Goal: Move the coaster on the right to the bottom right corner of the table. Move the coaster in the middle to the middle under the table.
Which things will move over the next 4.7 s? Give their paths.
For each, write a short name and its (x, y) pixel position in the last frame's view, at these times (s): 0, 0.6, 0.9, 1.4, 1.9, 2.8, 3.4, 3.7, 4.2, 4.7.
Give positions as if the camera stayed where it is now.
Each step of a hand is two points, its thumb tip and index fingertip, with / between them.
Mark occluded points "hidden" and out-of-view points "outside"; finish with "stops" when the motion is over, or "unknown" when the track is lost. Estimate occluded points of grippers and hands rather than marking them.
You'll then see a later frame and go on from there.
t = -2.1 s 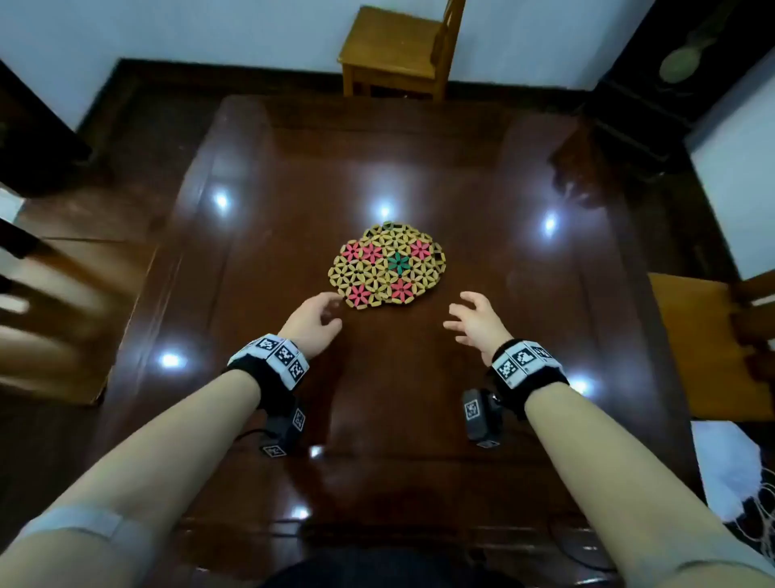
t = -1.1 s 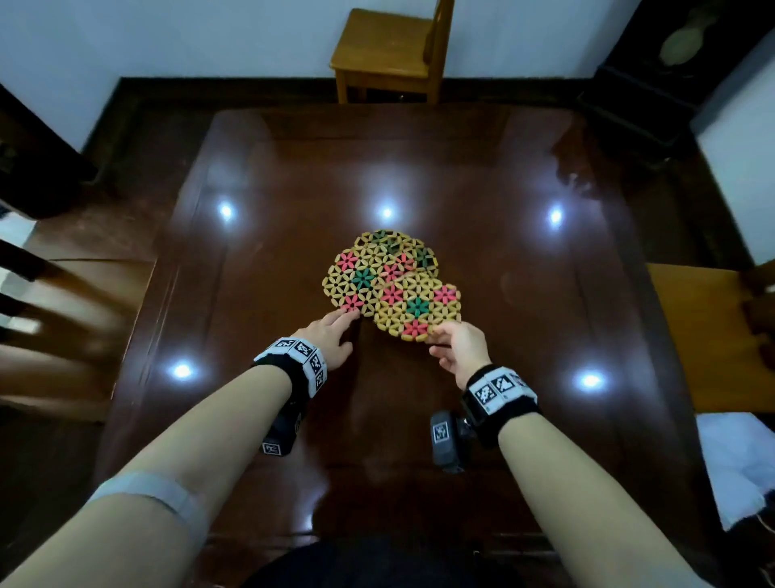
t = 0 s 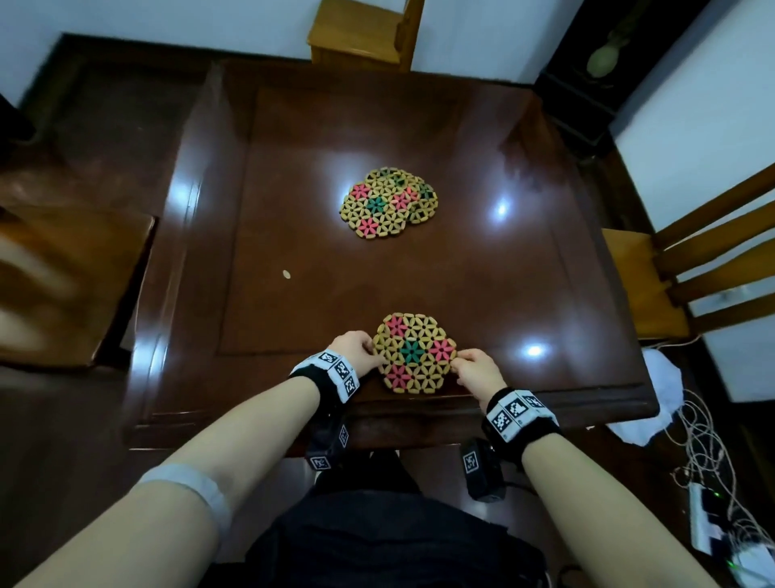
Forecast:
left hand: (385, 356)/(372, 352) (394, 373)/(389, 335) (396, 375)/(390, 337) (395, 374)/(388, 335) (339, 352)/(331, 336) (202, 333)/(213, 337) (184, 264)/(194, 275) (187, 250)/(194, 262) (267, 206)/(268, 212) (345, 174)/(350, 174)
right hand: (451, 357)/(453, 351) (440, 375)/(434, 343) (440, 377)/(433, 344) (440, 377)/(432, 343) (407, 365)/(395, 332) (260, 367)/(257, 355) (233, 316)/(230, 309) (222, 313)/(219, 306) (292, 273)/(297, 268) (361, 215)/(393, 233)

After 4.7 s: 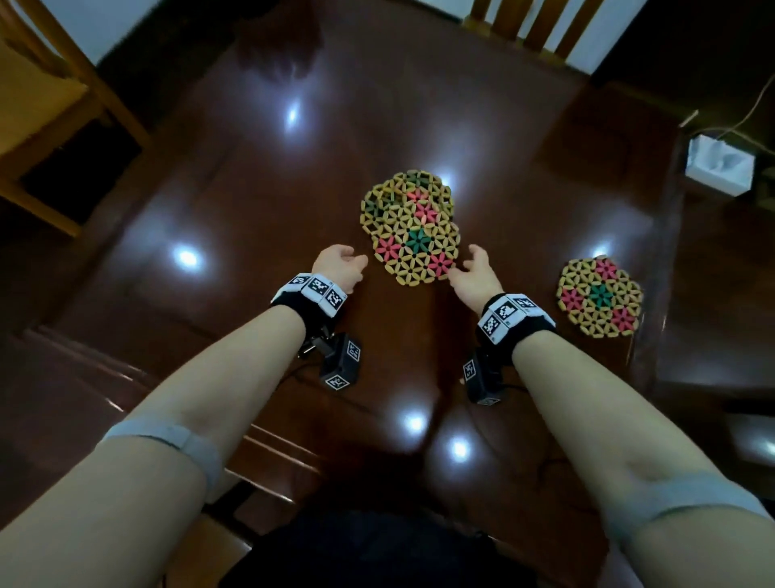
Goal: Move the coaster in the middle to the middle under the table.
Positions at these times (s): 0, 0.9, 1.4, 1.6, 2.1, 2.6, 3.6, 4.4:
bamboo coaster with green center and pink flowers: (417, 242) (392, 304) (364, 363) (342, 371) (330, 386) (326, 397) stops
left hand: (365, 255)/(350, 248) (359, 283)/(356, 284) (336, 340)/(332, 337) (316, 347)/(311, 342) (304, 366)/(317, 328) (295, 405)/(318, 355) (297, 406)/(320, 357) (281, 399)/(296, 361)
right hand: (445, 266)/(470, 244) (431, 300)/(429, 313) (404, 377)/(405, 374) (376, 391)/(382, 385) (359, 402)/(386, 388) (352, 418)/(375, 391) (352, 422)/(377, 397) (361, 420)/(376, 394)

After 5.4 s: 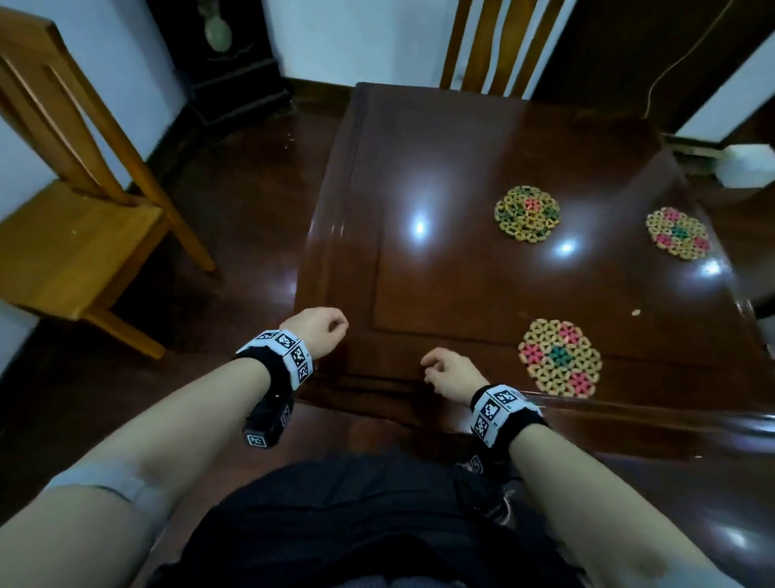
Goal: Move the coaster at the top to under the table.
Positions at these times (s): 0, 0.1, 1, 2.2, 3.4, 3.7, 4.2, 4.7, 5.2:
bamboo coaster with pink center and green flowers: (524, 218) (524, 218) (524, 218) (524, 218) (510, 209) (512, 194) (480, 165) (406, 167) (387, 196)
left hand: (346, 322)/(349, 327) (315, 325)/(319, 332) (334, 247)/(335, 257) (463, 176)/(465, 180) (495, 186)/(514, 182) (501, 178)/(517, 173) (485, 153)/(485, 165) (410, 150)/(423, 154) (392, 171)/(402, 179)
right hand: (426, 369)/(417, 366) (393, 378)/(386, 374) (375, 306)/(365, 300) (446, 218)/(443, 215) (525, 217)/(536, 231) (540, 196)/(547, 206) (498, 158)/(504, 153) (406, 171)/(420, 174) (387, 202)/(403, 214)

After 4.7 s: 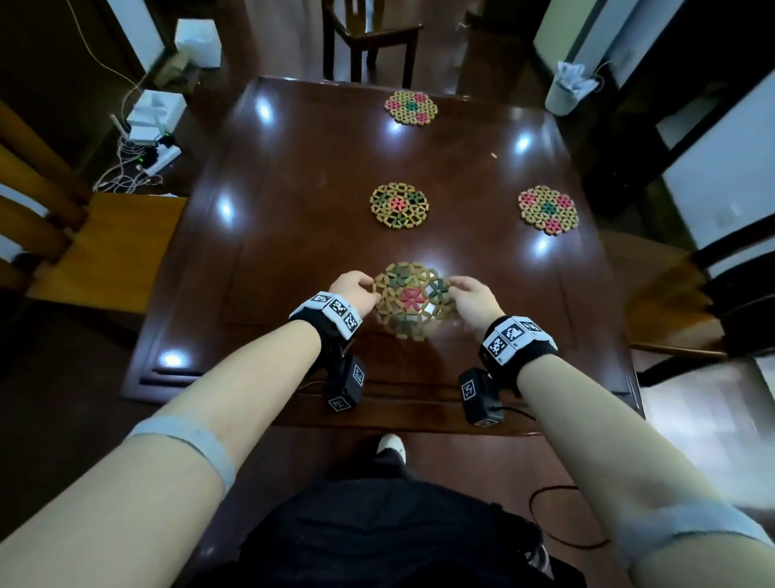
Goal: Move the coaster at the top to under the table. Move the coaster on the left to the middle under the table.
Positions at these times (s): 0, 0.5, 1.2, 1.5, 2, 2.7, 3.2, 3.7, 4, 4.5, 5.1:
bamboo coaster with pink center and green flowers: (412, 299) (418, 332) (414, 343) (415, 344) (412, 344) stops
bamboo coaster with pink center and green flowers: (398, 205) (398, 205) (398, 205) (398, 205) (398, 205) (398, 205) (398, 205) (398, 205) (398, 205) (393, 227) (386, 251)
left hand: (381, 294)/(371, 283) (388, 325)/(382, 316) (392, 349)/(398, 324) (391, 352)/(398, 327) (387, 348)/(396, 326) (376, 350)/(392, 326) (373, 324)/(379, 301) (362, 226)/(358, 219) (380, 200)/(364, 191) (378, 206)/(367, 208) (366, 226)/(355, 244)
right hand: (451, 292)/(441, 281) (452, 326)/(447, 313) (449, 353)/(431, 332) (449, 357)/(432, 334) (448, 359)/(430, 334) (441, 362)/(425, 336) (442, 341)/(430, 318) (449, 236)/(448, 229) (426, 206)/(439, 206) (408, 214)/(405, 213) (409, 235)/(409, 235)

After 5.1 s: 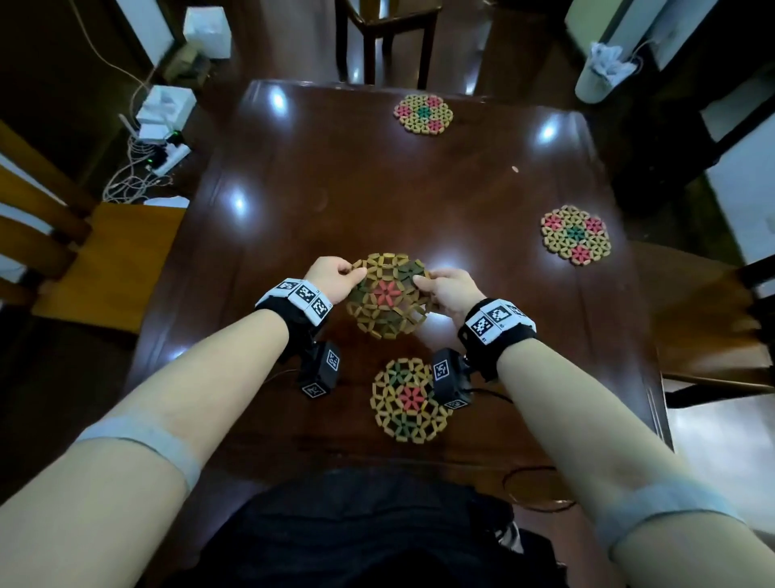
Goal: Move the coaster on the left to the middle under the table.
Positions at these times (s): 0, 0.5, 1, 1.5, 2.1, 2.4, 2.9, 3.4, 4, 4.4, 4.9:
bamboo coaster with pink center and green flowers: (387, 295) (305, 365) (80, 384) (79, 288) (191, 242) (238, 228) (259, 209) (262, 212) (259, 210) (266, 215) (267, 211)
left hand: (365, 269)/(352, 288) (278, 336)/(262, 359) (37, 362)/(25, 386) (47, 273)/(41, 277) (188, 211)/(199, 205) (243, 201)/(257, 197) (263, 183)/(280, 184) (260, 197)/(284, 190) (255, 197)/(288, 183) (245, 202)/(296, 207) (253, 194)/(298, 204)
right hand: (413, 281)/(412, 283) (332, 348)/(335, 350) (99, 355)/(105, 369) (95, 268)/(114, 275) (196, 258)/(192, 260) (234, 242)/(234, 246) (244, 223)/(250, 228) (233, 245)/(263, 230) (232, 230)/(268, 221) (239, 220)/(283, 220) (243, 216)/(280, 220)

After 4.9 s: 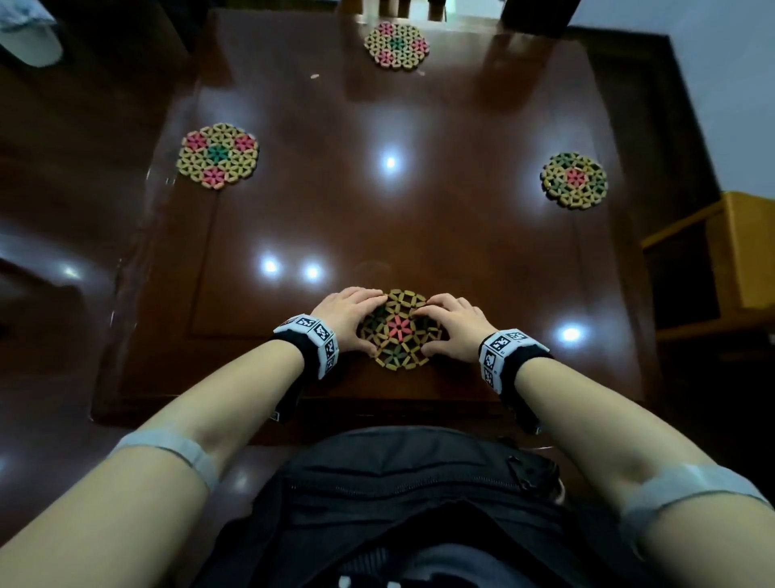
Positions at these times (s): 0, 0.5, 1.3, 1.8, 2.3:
bamboo coaster with pink center and green flowers: (400, 329) (396, 347) (395, 355) stops
left hand: (377, 351)/(386, 293) (369, 365)/(388, 306) (369, 369)/(393, 309) (368, 343)/(368, 311) (364, 354)/(371, 329)
right hand: (422, 348)/(415, 308) (421, 366)/(418, 333) (419, 375)/(420, 341) (427, 357)/(440, 356) (424, 351)/(435, 354)

